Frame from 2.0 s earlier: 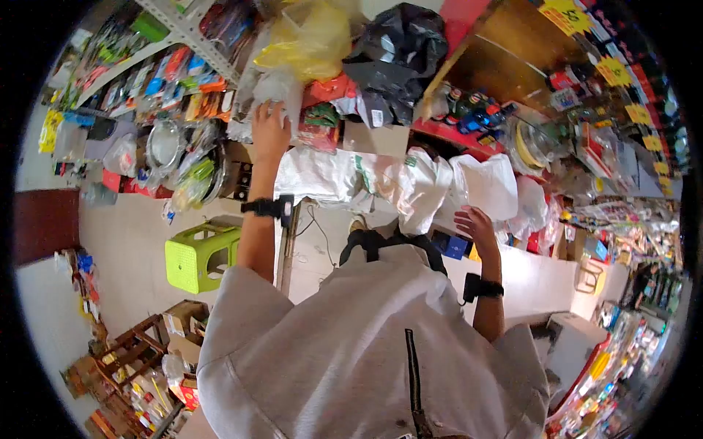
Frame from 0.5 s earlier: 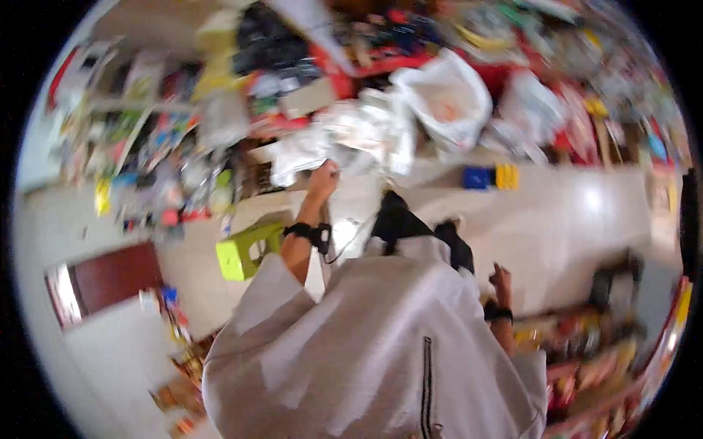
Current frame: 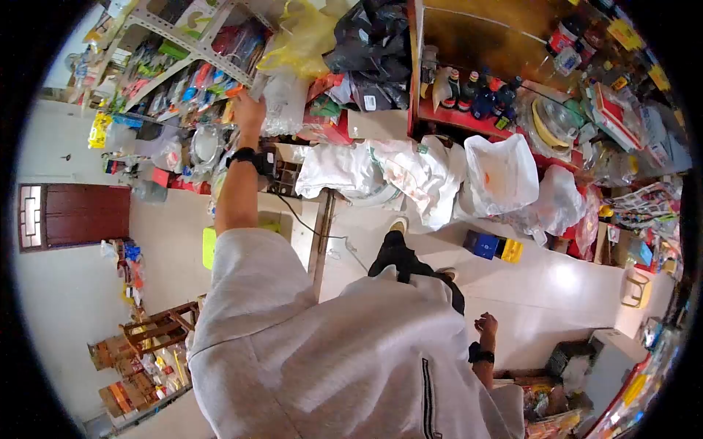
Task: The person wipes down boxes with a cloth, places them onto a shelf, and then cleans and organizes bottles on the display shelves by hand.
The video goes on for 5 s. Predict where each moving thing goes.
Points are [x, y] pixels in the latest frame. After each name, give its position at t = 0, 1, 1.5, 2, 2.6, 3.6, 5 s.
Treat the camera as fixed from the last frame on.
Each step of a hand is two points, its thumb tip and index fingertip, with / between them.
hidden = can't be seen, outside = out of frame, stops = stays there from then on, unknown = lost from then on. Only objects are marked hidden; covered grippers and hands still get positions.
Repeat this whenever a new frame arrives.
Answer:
grey wiping cloth: [272, 88] [280, 83] [502, 289] [485, 301] [497, 279] [483, 255] [493, 248]
left hand: [267, 95]/[249, 88] [289, 85]/[287, 78] [491, 323]/[502, 321] [490, 294]/[493, 294] [475, 249]/[482, 231] [471, 257]/[482, 234] [469, 254]/[481, 234]
right hand: [491, 311]/[486, 315] [483, 281]/[480, 284] [525, 305]/[514, 289] [493, 313]/[493, 303] [504, 287]/[505, 280] [470, 258]/[477, 250] [491, 254]/[497, 246]

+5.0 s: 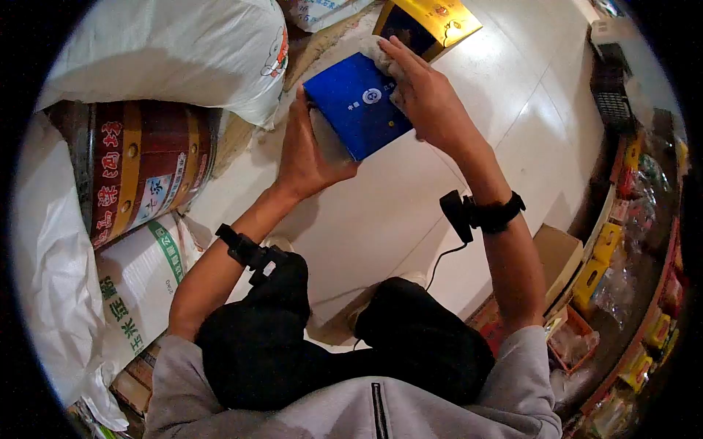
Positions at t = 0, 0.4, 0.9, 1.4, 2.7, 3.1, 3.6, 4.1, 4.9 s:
grey wiping cloth: [389, 68] [422, 126] [419, 110] [363, 89] [358, 111] [376, 115] [410, 133] [404, 186] [369, 132]
blue liquor box: [358, 108] [364, 100] [349, 95] [348, 107] [321, 101] [340, 102] [357, 124] [355, 145] [346, 148]
left hand: [361, 158]/[304, 84] [359, 159]/[305, 81] [333, 127]/[339, 39] [300, 96]/[297, 53] [307, 91]/[291, 46] [331, 93]/[321, 46] [377, 139]/[408, 91] [392, 130]/[361, 75] [349, 117]/[334, 81]
right hand: [403, 82]/[385, 44] [428, 98]/[417, 90] [434, 96]/[423, 76] [328, 109]/[354, 59] [364, 107]/[374, 92] [363, 112]/[372, 87] [423, 129]/[420, 106] [443, 169]/[426, 158] [377, 134]/[374, 121]

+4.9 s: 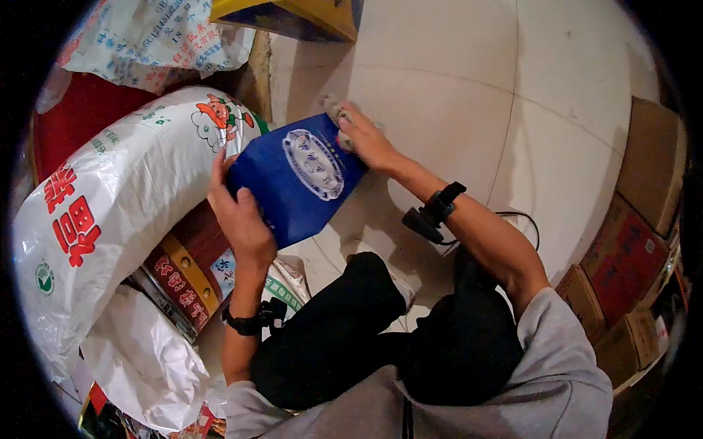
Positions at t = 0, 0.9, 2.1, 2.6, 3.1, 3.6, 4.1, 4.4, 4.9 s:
grey wiping cloth: [339, 121] [311, 136] [301, 168] [299, 177] [286, 210] [330, 168] [306, 188] [333, 174] [328, 193]
blue liquor box: [297, 179] [268, 197] [285, 216] [281, 222] [287, 213] [278, 219] [279, 225] [300, 234] [280, 236]
left hand: [242, 185]/[226, 152] [215, 220]/[210, 187] [255, 211]/[234, 180] [235, 264]/[220, 234] [237, 256]/[225, 231] [232, 261]/[224, 229] [241, 222]/[227, 188] [290, 216]/[303, 175] [350, 283]/[379, 267]
right hand: [343, 121]/[341, 104] [320, 150]/[311, 125] [307, 171]/[287, 141] [281, 218]/[254, 194] [281, 264]/[247, 252] [332, 196]/[310, 174] [315, 217]/[291, 188] [345, 185]/[332, 162] [348, 164]/[330, 174]

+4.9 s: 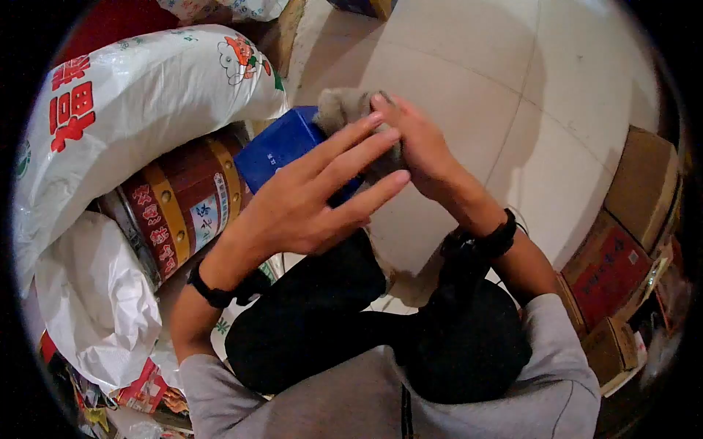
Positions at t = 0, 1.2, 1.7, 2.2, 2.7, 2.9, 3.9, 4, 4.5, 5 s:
grey wiping cloth: [354, 119] [327, 126] [272, 184] [328, 148] [286, 166] [275, 167] [283, 136] [281, 141] [299, 226] [449, 120]
blue liquor box: [291, 154] [275, 185] [290, 166] [274, 188] [275, 187] [272, 188] [294, 187] [297, 186] [304, 159] [275, 134]
left hand: [362, 209]/[408, 180] [220, 204]/[220, 174] [237, 194]/[226, 174] [221, 206]/[221, 177] [230, 191]/[231, 164] [240, 176]/[235, 149] [320, 228]/[251, 164] [325, 212]/[258, 157] [329, 197]/[265, 153] [254, 176]/[243, 152]
right hand: [383, 91]/[358, 104] [336, 141]/[326, 111] [268, 239]/[239, 217] [337, 186]/[313, 157] [288, 199]/[261, 166] [285, 200]/[257, 164] [278, 195]/[240, 178] [278, 203]/[244, 186] [312, 262]/[304, 241] [506, 92]/[466, 78]

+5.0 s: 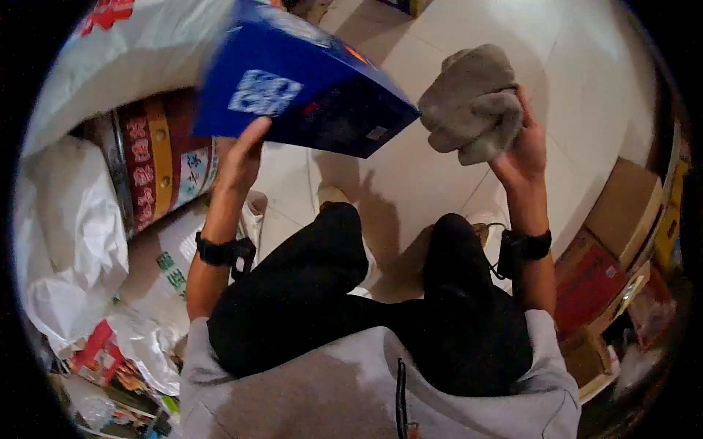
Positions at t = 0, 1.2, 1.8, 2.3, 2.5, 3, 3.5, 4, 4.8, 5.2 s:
grey wiping cloth: [472, 105] [442, 130] [667, 249] hidden hidden hidden hidden hidden hidden hidden
blue liquor box: [297, 88] [266, 47] hidden hidden hidden hidden hidden hidden hidden hidden
left hand: [266, 124]/[258, 100] [236, 111]/[216, 86] [136, 267]/[48, 240] unknown
right hand: [526, 92]/[495, 72] [476, 100]/[441, 100] unknown

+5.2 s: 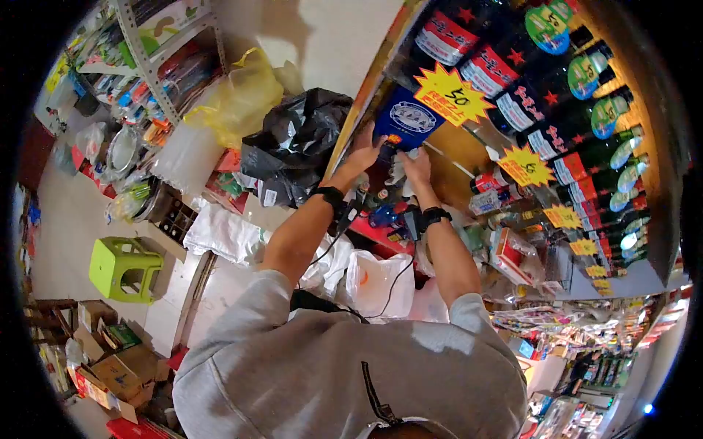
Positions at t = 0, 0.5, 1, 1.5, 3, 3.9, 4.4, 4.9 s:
grey wiping cloth: [403, 170] [398, 155] [396, 156] [412, 258] [410, 363] [363, 380] [368, 398] [382, 412]
blue liquor box: [409, 117] [391, 113] [394, 115] [390, 119] [404, 111] stops
left hand: [390, 135]/[374, 119] [390, 146]/[374, 127] [388, 138]/[376, 118] [386, 144]/[378, 127] [395, 292]/[397, 284] [365, 373]/[367, 362] [370, 393]/[370, 386] [380, 408]/[379, 403]
right hand: [399, 150]/[416, 146] [392, 139]/[410, 136] [391, 147]/[406, 139] [409, 253]/[425, 236] [425, 354]/[414, 356] [373, 393]/[375, 383] [375, 413]/[376, 403] [385, 422]/[384, 415]

